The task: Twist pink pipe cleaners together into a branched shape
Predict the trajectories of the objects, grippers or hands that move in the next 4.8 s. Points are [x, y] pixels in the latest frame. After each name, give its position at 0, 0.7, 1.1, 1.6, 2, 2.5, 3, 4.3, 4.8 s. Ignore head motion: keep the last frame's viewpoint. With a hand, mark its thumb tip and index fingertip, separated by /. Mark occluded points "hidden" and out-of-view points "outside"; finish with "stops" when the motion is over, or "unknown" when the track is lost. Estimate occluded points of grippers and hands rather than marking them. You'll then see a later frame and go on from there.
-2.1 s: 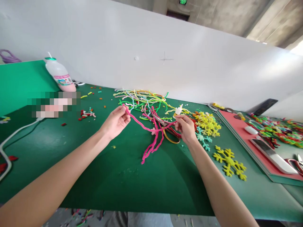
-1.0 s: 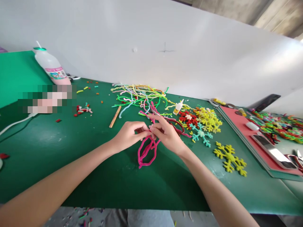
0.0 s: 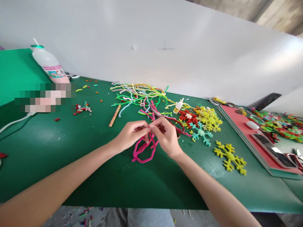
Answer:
pink pipe cleaner bunch: [145, 148] [144, 144] [145, 143] [143, 145] [143, 146] [145, 141] [146, 141] [148, 139] [155, 125]
left hand: [152, 128]/[148, 136] [150, 126]/[147, 133] [150, 126]/[146, 133] [151, 128]/[146, 135] [154, 130]/[153, 135] [153, 128]/[152, 137] [150, 125]/[151, 129] [152, 125]/[149, 138] [153, 124]/[143, 143]
right hand: [151, 125]/[152, 127] [152, 123]/[153, 128] [151, 124]/[153, 129] [150, 124]/[152, 128] [151, 123]/[154, 128] [153, 121]/[156, 128] [153, 122]/[156, 128] [157, 118]/[161, 124] [174, 110]/[181, 119]

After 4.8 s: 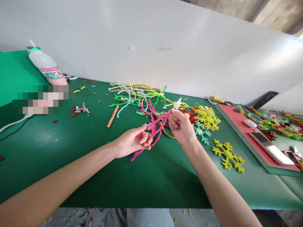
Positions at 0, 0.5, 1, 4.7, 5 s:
pink pipe cleaner bunch: [152, 125] [157, 126] [158, 126] [162, 128] [156, 135]
left hand: [150, 124]/[141, 143] [152, 130]/[144, 145] [151, 130]/[143, 145] [162, 159]/[158, 156] [166, 119]/[166, 120]
right hand: [171, 109]/[179, 118] [177, 108]/[181, 114] [176, 109]/[178, 114] [173, 110]/[176, 116] [166, 112]/[168, 118]

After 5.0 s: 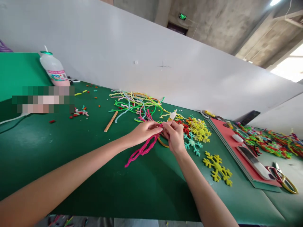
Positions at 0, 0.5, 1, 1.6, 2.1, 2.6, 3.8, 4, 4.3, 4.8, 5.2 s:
pink pipe cleaner bunch: [152, 143] [149, 140] [147, 144] [145, 146] [143, 151] [146, 151] [154, 161] [155, 158] [158, 150] [165, 142] [167, 133]
left hand: [163, 128]/[162, 129] [156, 130]/[155, 140] [158, 133]/[154, 145] [158, 133]/[154, 144] [160, 137]/[155, 147] [153, 132]/[158, 129] [155, 149]/[154, 152] [159, 154]/[158, 155] [160, 158]/[160, 159] [161, 159]/[155, 161] [158, 146]/[153, 149]
right hand: [163, 122]/[165, 127] [159, 125]/[159, 131] [156, 127]/[159, 134] [156, 126]/[156, 133] [154, 127]/[160, 135] [158, 125]/[165, 133] [149, 132]/[158, 137] [152, 129]/[161, 135] [159, 126]/[165, 132] [169, 121]/[171, 128] [178, 117]/[178, 125]

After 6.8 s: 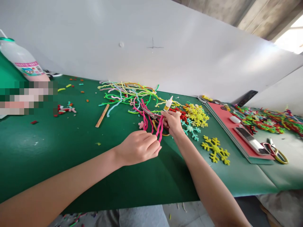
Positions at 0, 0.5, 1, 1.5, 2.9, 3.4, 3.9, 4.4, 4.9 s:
pink pipe cleaner bunch: [160, 129] [153, 145] [147, 128] [152, 130] [155, 127] [161, 130] [162, 128] [161, 129] [144, 138]
left hand: [159, 145]/[153, 148] [154, 141]/[157, 141] [153, 124]/[143, 135] [157, 133]/[156, 141] [157, 142]/[148, 150] [161, 148]/[152, 159] [162, 148]/[153, 157] [163, 146]/[158, 153] [155, 122]/[157, 129]
right hand: [161, 112]/[166, 118] [148, 119]/[157, 125] [151, 113]/[151, 121] [152, 117]/[153, 120] [157, 110]/[161, 117] [167, 107]/[169, 119] [170, 104]/[169, 116] [165, 106]/[165, 118] [152, 115]/[151, 124]

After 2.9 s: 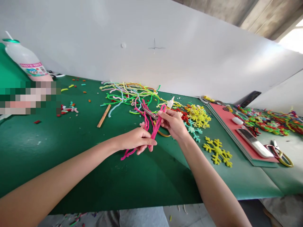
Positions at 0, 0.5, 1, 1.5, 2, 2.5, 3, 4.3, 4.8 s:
pink pipe cleaner bunch: [157, 127] [162, 130] [164, 129] [163, 130] [146, 139] [143, 132] [144, 135] stops
left hand: [158, 142]/[150, 150] [163, 149]/[154, 159] [163, 148]/[154, 158] [165, 147]/[159, 154] [156, 122]/[158, 129] [153, 121]/[155, 132] [156, 122]/[159, 132] [156, 123]/[161, 129] [156, 124]/[158, 132]
right hand: [158, 110]/[162, 117] [169, 108]/[170, 119] [172, 104]/[171, 117] [167, 106]/[166, 119] [153, 115]/[152, 124] [158, 111]/[153, 121] [156, 118]/[149, 120] stops

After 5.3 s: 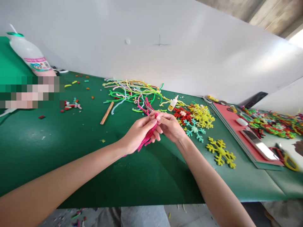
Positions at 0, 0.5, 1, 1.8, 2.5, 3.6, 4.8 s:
pink pipe cleaner bunch: [149, 134] [149, 129] [149, 130] [144, 126] [133, 131] [130, 126] [143, 123]
left hand: [161, 119]/[161, 126] [160, 120]/[157, 128] [159, 120]/[158, 127] [158, 122]/[153, 129] [149, 123]/[146, 129] [148, 127]/[143, 132] [150, 122]/[147, 128]
right hand: [157, 116]/[157, 122] [160, 116]/[156, 116] [159, 118]/[157, 116] [159, 113]/[160, 123] [151, 126]/[149, 126] [151, 125]/[157, 130] [155, 116]/[158, 127]

